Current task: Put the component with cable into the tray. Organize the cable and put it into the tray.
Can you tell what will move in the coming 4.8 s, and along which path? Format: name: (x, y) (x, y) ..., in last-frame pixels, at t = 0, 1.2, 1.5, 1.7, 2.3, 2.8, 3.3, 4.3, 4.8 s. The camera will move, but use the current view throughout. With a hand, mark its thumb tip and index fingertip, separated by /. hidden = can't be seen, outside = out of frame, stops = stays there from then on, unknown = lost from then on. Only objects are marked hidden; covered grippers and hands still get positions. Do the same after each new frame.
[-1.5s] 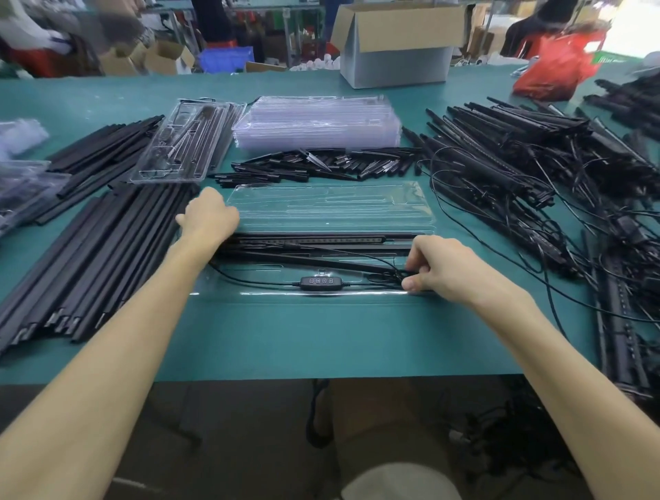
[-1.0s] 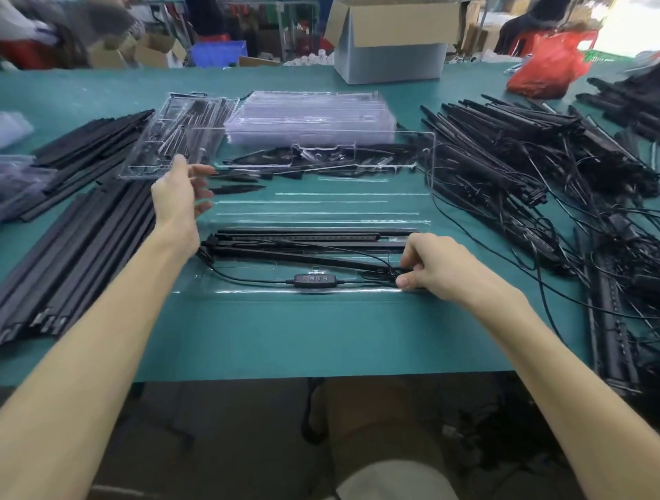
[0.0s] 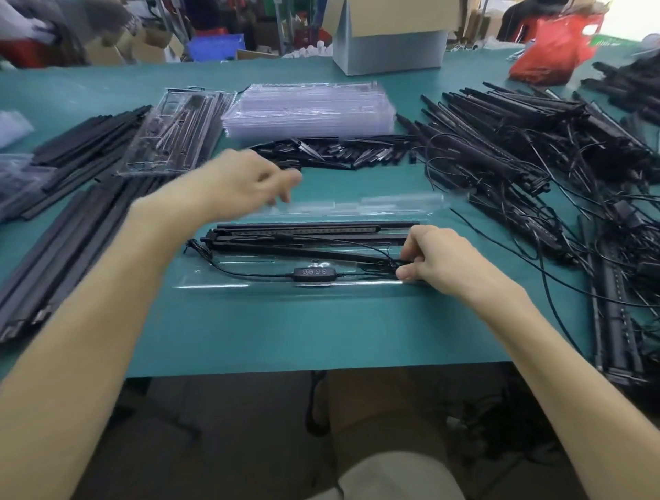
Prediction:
clear plastic clamshell tray: (312, 237) (317, 254) stops
left hand: (301, 171)/(286, 202) (350, 232)/(362, 221) (350, 241)/(363, 224) (348, 245)/(361, 223) (350, 249)/(365, 221) (350, 248)/(364, 222) (366, 296)/(364, 228) (368, 274)/(369, 237) (368, 276)/(369, 234)
right hand: (395, 273)/(406, 258) (403, 269)/(387, 259) (402, 289)/(394, 258) (402, 307)/(401, 266) (457, 295)/(448, 286) (405, 280)/(409, 262) (401, 289)/(408, 270) (393, 316)/(403, 272) (373, 309)/(402, 267)

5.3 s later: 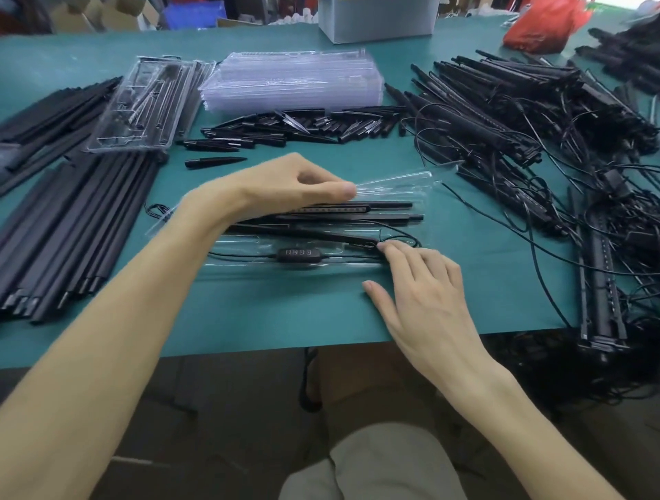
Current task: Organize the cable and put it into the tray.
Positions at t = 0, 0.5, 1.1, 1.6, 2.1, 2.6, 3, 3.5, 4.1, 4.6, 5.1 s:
clear plastic clamshell tray: (296, 227) (297, 232) (296, 233) (295, 232) (297, 233) (296, 231) (296, 230) (296, 226) (296, 225) (296, 202) (296, 230)
left hand: (357, 192)/(357, 193) (354, 226)/(357, 209) (353, 228)/(357, 209) (351, 235)/(357, 209) (352, 246)/(356, 210) (351, 241)/(357, 210) (351, 221)/(356, 207) (351, 190)/(351, 201) (350, 185)/(348, 199) (335, 141)/(336, 125) (300, 230)/(308, 209)
right hand: (371, 281)/(388, 249) (385, 277)/(398, 232) (386, 278)/(417, 227) (384, 277)/(408, 232) (384, 277)/(400, 248) (387, 247)/(394, 257) (387, 241)/(393, 245) (385, 245)/(372, 226) (383, 240)/(376, 234) stops

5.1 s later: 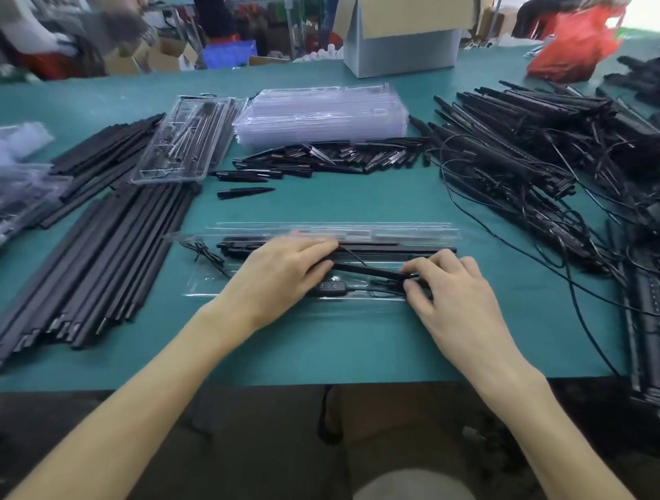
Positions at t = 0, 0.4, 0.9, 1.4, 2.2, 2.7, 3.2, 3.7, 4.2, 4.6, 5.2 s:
left hand: (327, 262)/(334, 240) (329, 256)/(334, 246) (329, 257)/(339, 256) (332, 258)/(347, 257) (341, 257)/(342, 254) (341, 259)/(342, 259) (338, 263)/(339, 263) (349, 282)/(364, 253) (346, 281)/(358, 249) (347, 282)/(358, 249) (347, 291)/(343, 245)
right hand: (410, 276)/(403, 267) (414, 278)/(410, 263) (416, 280)/(418, 280) (416, 283)/(414, 266) (418, 282)/(414, 282) (418, 282)/(416, 282) (417, 284)/(413, 265) (417, 283)/(414, 275) (408, 287)/(407, 273) (417, 299)/(410, 289) (391, 296)/(395, 262)

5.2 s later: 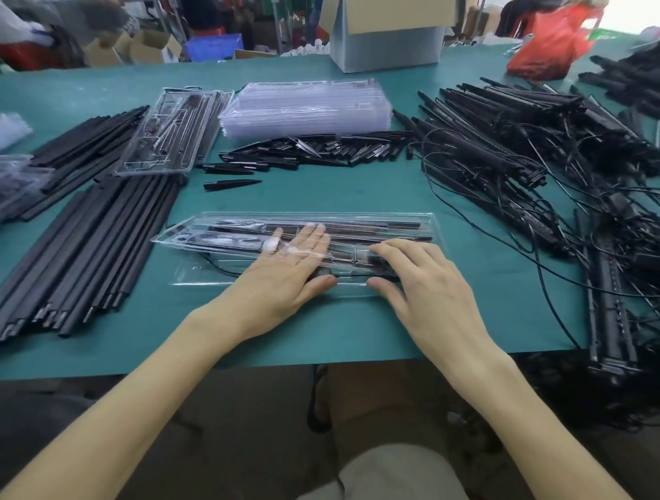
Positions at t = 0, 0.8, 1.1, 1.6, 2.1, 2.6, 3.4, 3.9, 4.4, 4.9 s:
clear plastic clamshell tray: (309, 253) (310, 252) (309, 251) (322, 245) (322, 244) (321, 243) (326, 241) stops
black light bars with cable and inline controller: (317, 253) (308, 251) (309, 250) (321, 244) (321, 242) (319, 241) (325, 238) (325, 237) (323, 239) (327, 233)
left hand: (331, 277)/(328, 234) (165, 221)/(189, 208) (176, 233)/(189, 216) (177, 241)/(187, 237) (190, 247)/(203, 236) (187, 256)/(205, 247) (198, 249)/(210, 229) (187, 243)/(207, 238) (193, 307)/(194, 303) (326, 229)/(329, 216)
right hand: (374, 281)/(378, 249) (372, 278)/(376, 251) (369, 282)/(379, 256) (386, 271)/(395, 246) (383, 272)/(394, 245) stops

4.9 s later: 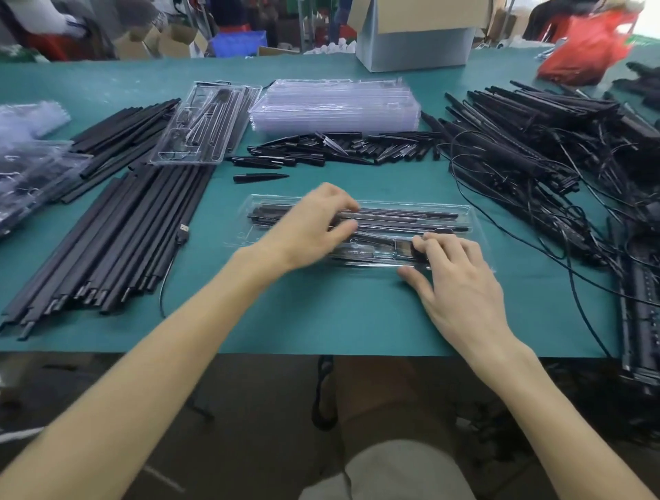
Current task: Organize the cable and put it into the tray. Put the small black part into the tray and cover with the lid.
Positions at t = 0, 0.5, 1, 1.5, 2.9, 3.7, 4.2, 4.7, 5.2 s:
clear plastic clamshell tray: (356, 234) (349, 234) (346, 226) (352, 224) (350, 225) (351, 225) (366, 223) (373, 220) (375, 220)
black light bars with cable and inline controller: (353, 233) (353, 233) (353, 233) (353, 233) (353, 233) (353, 233) (359, 225) (364, 221) (365, 221)
left hand: (353, 223)/(355, 211) (413, 232)/(419, 205) (404, 224)/(412, 200) (406, 224)/(417, 198) (407, 225)/(417, 199) (406, 227)/(417, 202) (259, 212)/(244, 210) (253, 230)/(259, 216) (257, 225)/(257, 229)
right hand: (404, 267)/(420, 247) (470, 246)/(461, 234) (465, 241)/(475, 251) (463, 247)/(465, 263) (458, 246)/(460, 264) (459, 253)/(460, 262) (467, 245)/(467, 249) (479, 239)/(479, 244) (479, 239)/(480, 243)

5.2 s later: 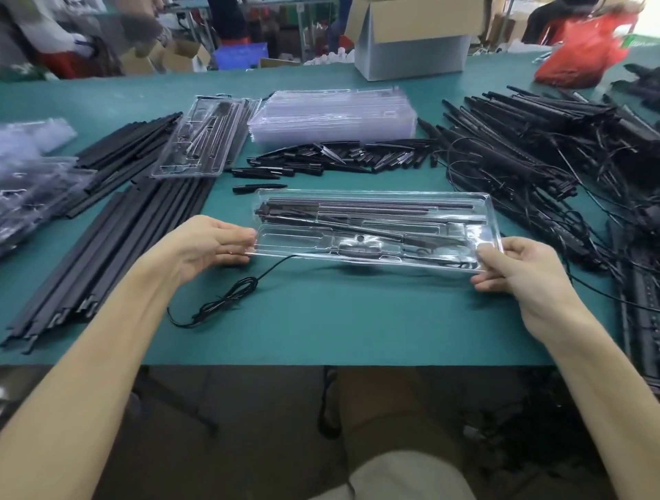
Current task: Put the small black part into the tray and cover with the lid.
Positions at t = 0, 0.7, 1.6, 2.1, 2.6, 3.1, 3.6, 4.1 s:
clear plastic clamshell tray: (371, 229) (370, 230) (372, 232) (377, 229) (403, 224) (424, 191) (414, 180) (442, 237)
black light bars with cable and inline controller: (361, 230) (360, 232) (361, 233) (367, 230) (392, 226) (411, 187) (403, 175) (422, 235)
left hand: (255, 235)/(255, 239) (254, 242)/(252, 242) (256, 233)/(256, 240) (256, 231)/(259, 241) (297, 229)/(275, 227) (247, 247)/(239, 250) (261, 222)/(274, 270) (233, 210)/(241, 194)
right hand: (476, 246)/(477, 249) (475, 247)/(474, 252) (478, 249)/(475, 254) (496, 239)/(485, 251) (517, 236)/(510, 229) (536, 233)/(518, 225) (515, 237)/(500, 230) (563, 309)/(503, 302)

